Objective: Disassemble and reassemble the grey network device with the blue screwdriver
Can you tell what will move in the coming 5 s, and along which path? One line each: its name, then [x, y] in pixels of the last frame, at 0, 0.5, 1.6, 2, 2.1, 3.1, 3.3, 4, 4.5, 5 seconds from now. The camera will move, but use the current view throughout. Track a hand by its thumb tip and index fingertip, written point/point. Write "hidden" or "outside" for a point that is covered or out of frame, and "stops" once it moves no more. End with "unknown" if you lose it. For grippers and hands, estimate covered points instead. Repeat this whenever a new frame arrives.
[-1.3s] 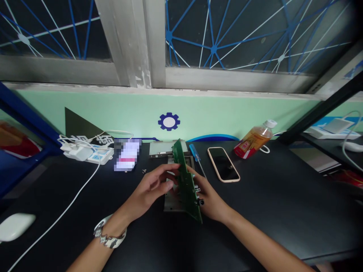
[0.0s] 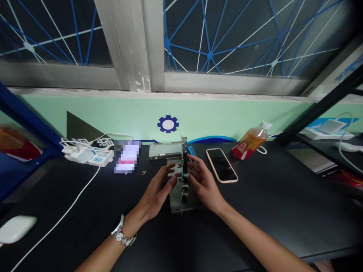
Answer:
green circuit board: [184, 174] [186, 176] [177, 176] [175, 171] [175, 170] [178, 173] [178, 172] [177, 172] [188, 182] [181, 181]
left hand: [175, 177]/[180, 164] [183, 202]/[184, 166] [166, 175]/[156, 148] [162, 169]/[164, 172] [162, 168]/[163, 171] [160, 173]/[165, 165] [162, 170]/[167, 168] [166, 173]/[169, 168] [168, 179]/[177, 175] [174, 180]/[176, 170]
right hand: [187, 174]/[188, 156] [187, 176]/[184, 157] [186, 194]/[179, 173] [187, 184]/[179, 170] [188, 183]/[180, 170] [197, 173]/[190, 160] [193, 182]/[187, 160] [186, 196]/[182, 165] [184, 188]/[184, 168] [185, 183]/[185, 170]

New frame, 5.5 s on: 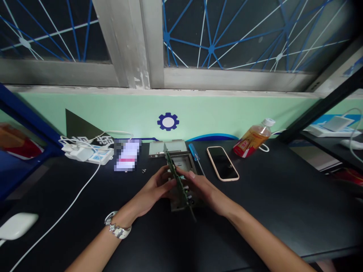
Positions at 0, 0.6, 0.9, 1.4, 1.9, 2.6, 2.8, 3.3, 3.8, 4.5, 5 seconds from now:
green circuit board: [179, 180] [177, 174] [177, 176] [176, 174] [179, 186] [178, 184] [180, 180] [178, 176] [177, 178] [177, 169] [176, 164]
left hand: [176, 180]/[178, 166] [161, 170]/[166, 160] [167, 172]/[170, 163] [166, 170]/[169, 173] [163, 171]/[164, 161] [172, 179]/[174, 169] [169, 176]/[168, 167] [168, 173]/[169, 166] [175, 174]/[171, 161] [164, 167]/[165, 162] [158, 164]/[163, 166]
right hand: [188, 173]/[172, 171] [192, 171]/[183, 170] [185, 178]/[176, 173] [186, 175]/[182, 172] [195, 175]/[188, 174] [185, 186]/[189, 176] [185, 181]/[188, 183] [185, 178]/[193, 181] [180, 179]/[180, 184] [186, 175]/[190, 181] [187, 174]/[189, 179]

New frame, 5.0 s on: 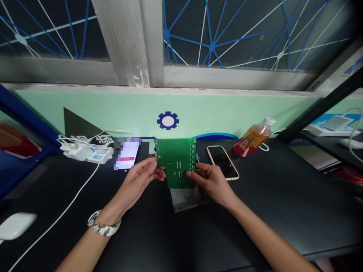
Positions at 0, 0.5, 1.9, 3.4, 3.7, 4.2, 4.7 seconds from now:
green circuit board: [176, 163] [177, 173] [191, 177] [186, 184] stops
grey metal device case tray: [186, 196] [186, 196] [186, 196] [186, 196] [198, 196] [188, 182] [187, 182]
left hand: [157, 163]/[163, 166] [164, 170]/[165, 163] [168, 181]/[179, 170] [173, 176]/[172, 182] [162, 170]/[165, 165] [162, 169]/[167, 167] [161, 168]/[165, 168]
right hand: [187, 173]/[189, 179] [194, 176]/[189, 153] [185, 182]/[180, 164] [196, 176]/[191, 164] [195, 175]/[187, 163] [196, 176]/[190, 168] [197, 175]/[198, 174]

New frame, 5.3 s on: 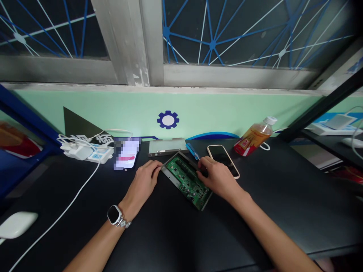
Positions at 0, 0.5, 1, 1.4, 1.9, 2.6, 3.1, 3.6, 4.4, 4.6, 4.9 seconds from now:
green circuit board: [187, 180] [181, 183] stops
grey metal device case tray: [187, 181] [181, 184] [180, 183] [179, 183] [178, 183] [182, 184] stops
blue screwdriver: [196, 156] [196, 156] [196, 156] [196, 156] [196, 156] [196, 156] [224, 143] [224, 159] [218, 138] [192, 125] [186, 128]
small screw: hidden hidden hidden hidden hidden hidden [164, 163] [168, 164] [173, 158] hidden hidden
left hand: [160, 167]/[165, 168] [159, 162]/[164, 161] [152, 161]/[155, 160] [145, 161]/[149, 159] [147, 168]/[147, 167] [149, 165]/[150, 167] [163, 163]/[165, 164] [166, 166]/[167, 167] [165, 162]/[165, 161] [166, 166]/[166, 164] [168, 170]/[170, 168]
right hand: [201, 171]/[201, 169] [199, 188]/[202, 185] [199, 191]/[199, 186] [198, 190]/[198, 184] [197, 191]/[198, 186] [206, 170]/[210, 170] [207, 155]/[211, 157] [200, 160]/[202, 162] [195, 145]/[195, 153] [184, 136]/[188, 143] [179, 138]/[184, 144]

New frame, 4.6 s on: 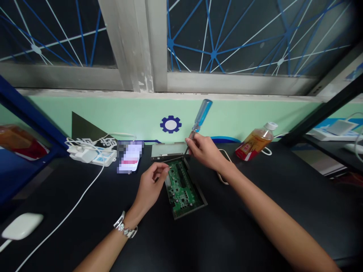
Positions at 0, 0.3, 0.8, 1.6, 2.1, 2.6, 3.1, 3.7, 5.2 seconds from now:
blue screwdriver: [195, 130] [188, 133] [185, 134] stops
left hand: [169, 169]/[169, 168] [172, 174]/[173, 172] [172, 170]/[175, 169] [183, 157]/[185, 155] [185, 157]/[184, 151] [184, 155]/[184, 154] [183, 155]/[187, 153] [186, 155]/[183, 155] [185, 155]/[184, 154]
right hand: [187, 141]/[191, 148] [182, 142]/[186, 148] [180, 144]/[186, 149] [181, 149]/[179, 146] [182, 147]/[183, 148] [179, 147]/[184, 146] [183, 148]/[178, 146] [179, 148]/[184, 149] [177, 146]/[185, 148]

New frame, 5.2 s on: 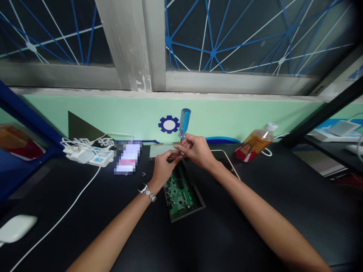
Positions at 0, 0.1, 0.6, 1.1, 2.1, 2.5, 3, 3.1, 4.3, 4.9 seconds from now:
blue screwdriver: [183, 135] [183, 135] [180, 135] [181, 135] [182, 135] [186, 133] [190, 131] [191, 133] [194, 138] [195, 135]
left hand: [182, 156]/[182, 155] [182, 157]/[182, 155] [181, 156]/[184, 154] [181, 156]/[185, 153] [171, 161]/[177, 161] [149, 167]/[152, 166] [144, 173]/[145, 175] [145, 172]/[146, 175] [158, 167]/[159, 167] [161, 166]/[164, 164]
right hand: [174, 147]/[182, 149] [174, 146]/[183, 149] [178, 146]/[179, 149] [181, 137]/[174, 135] [175, 138]/[189, 138] [179, 138]/[191, 136] [186, 132]/[192, 135] [188, 132]/[190, 135] [186, 136]/[194, 136] [187, 133]/[192, 133]

